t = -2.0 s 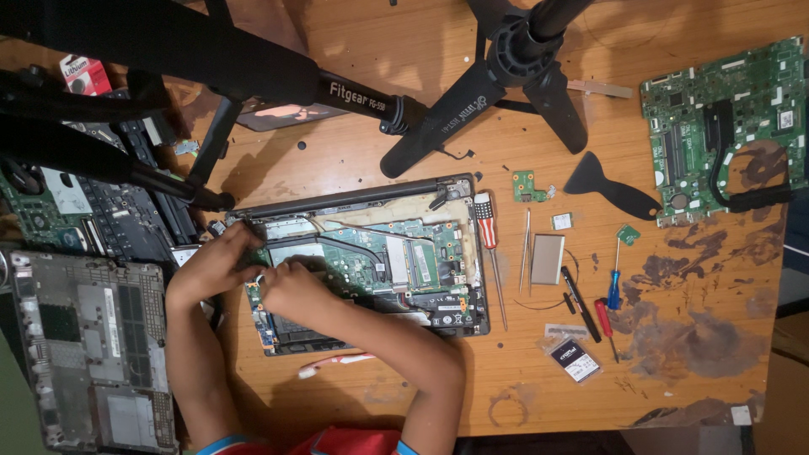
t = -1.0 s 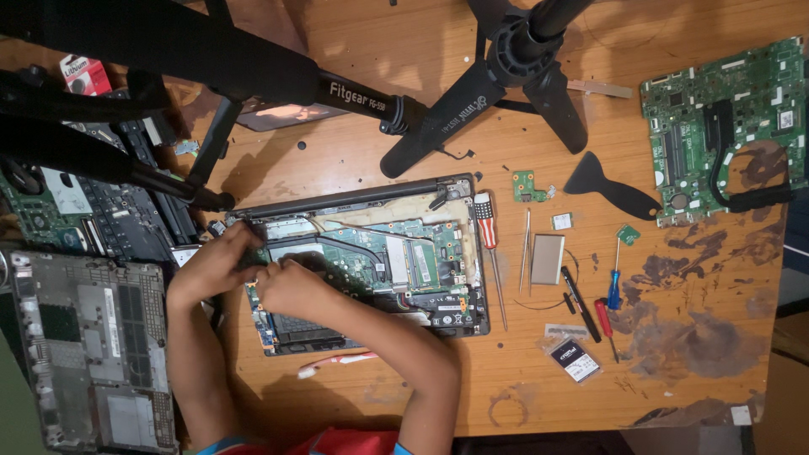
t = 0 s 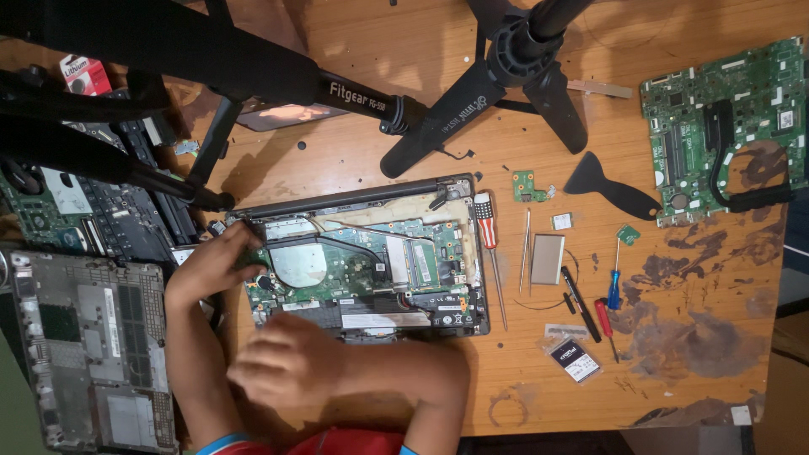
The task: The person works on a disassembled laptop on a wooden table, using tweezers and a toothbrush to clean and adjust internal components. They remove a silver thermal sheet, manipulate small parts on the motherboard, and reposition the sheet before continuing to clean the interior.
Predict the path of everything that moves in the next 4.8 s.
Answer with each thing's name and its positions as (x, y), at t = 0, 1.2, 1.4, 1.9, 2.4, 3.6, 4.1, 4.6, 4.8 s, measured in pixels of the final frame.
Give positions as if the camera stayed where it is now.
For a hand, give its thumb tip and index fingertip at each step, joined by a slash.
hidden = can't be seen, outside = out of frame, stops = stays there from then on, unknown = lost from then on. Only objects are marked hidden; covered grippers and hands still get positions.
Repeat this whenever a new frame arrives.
left hand: (262, 270)/(256, 243) (296, 267)/(269, 222) (293, 253)/(277, 232) (291, 252)/(273, 240) (291, 255)/(273, 241) (268, 255)/(255, 253) stops
right hand: (241, 388)/(237, 372) (320, 236)/(318, 221) (322, 235)/(321, 223) (321, 241)/(318, 224) (321, 256)/(301, 228) (332, 285)/(291, 238) (346, 274)/(291, 236) (335, 273)/(284, 238) (334, 274)/(281, 239)

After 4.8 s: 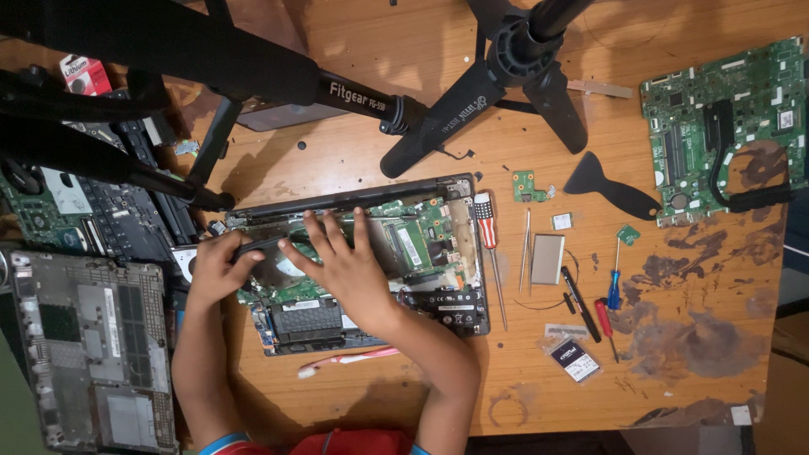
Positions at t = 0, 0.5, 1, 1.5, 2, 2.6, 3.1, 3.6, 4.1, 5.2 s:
pink and white toothbrush: (353, 358) (353, 358) (353, 358) (353, 358) (353, 358) (353, 358) (353, 358) (353, 358) (353, 358) (376, 321)
thin metal tweezers: hidden hidden (372, 227) (447, 219) (517, 210) (514, 251) stops
left hand: (264, 253)/(250, 253) (268, 256)/(255, 250) (272, 254)/(256, 247) (277, 241)/(266, 228) (276, 235)/(270, 220) (277, 232)/(271, 218) (279, 230)/(271, 219) (279, 230)/(272, 220) (281, 231)/(272, 221) (274, 240)/(271, 228)
right hand: (335, 273)/(282, 238) (340, 275)/(294, 239) (317, 243)/(313, 223) (451, 309)/(457, 311) (509, 218)/(515, 215) (613, 273)/(619, 270) (635, 289)/(631, 292) (582, 285)/(585, 284) (416, 341)/(411, 335) (380, 344)/(380, 333)

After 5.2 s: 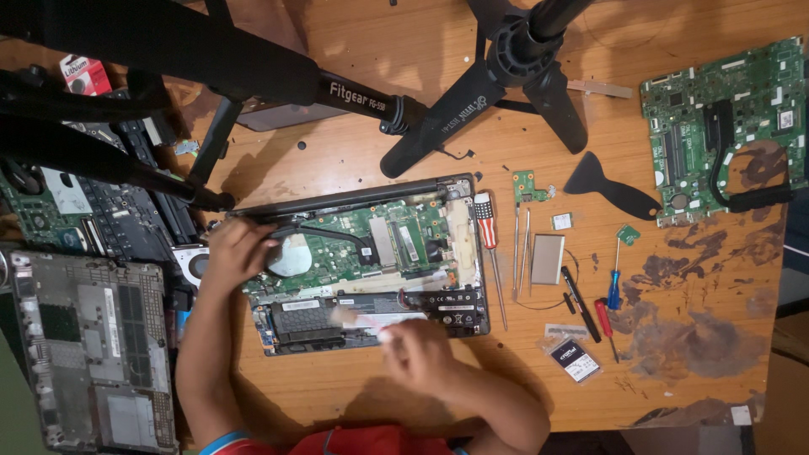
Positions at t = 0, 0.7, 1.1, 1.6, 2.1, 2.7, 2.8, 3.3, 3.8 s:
pink and white toothbrush: (378, 321) (383, 289) (395, 310) (423, 312) (388, 302) (387, 302) (378, 305) (385, 303) (382, 316)
right hand: (382, 344)/(382, 333) (396, 304)/(378, 303) (387, 337)/(385, 313) (416, 315)/(419, 304) (377, 304)/(383, 295) (378, 303)/(383, 299) (373, 307)/(376, 302) (376, 306)/(381, 302) (374, 313)/(380, 314)

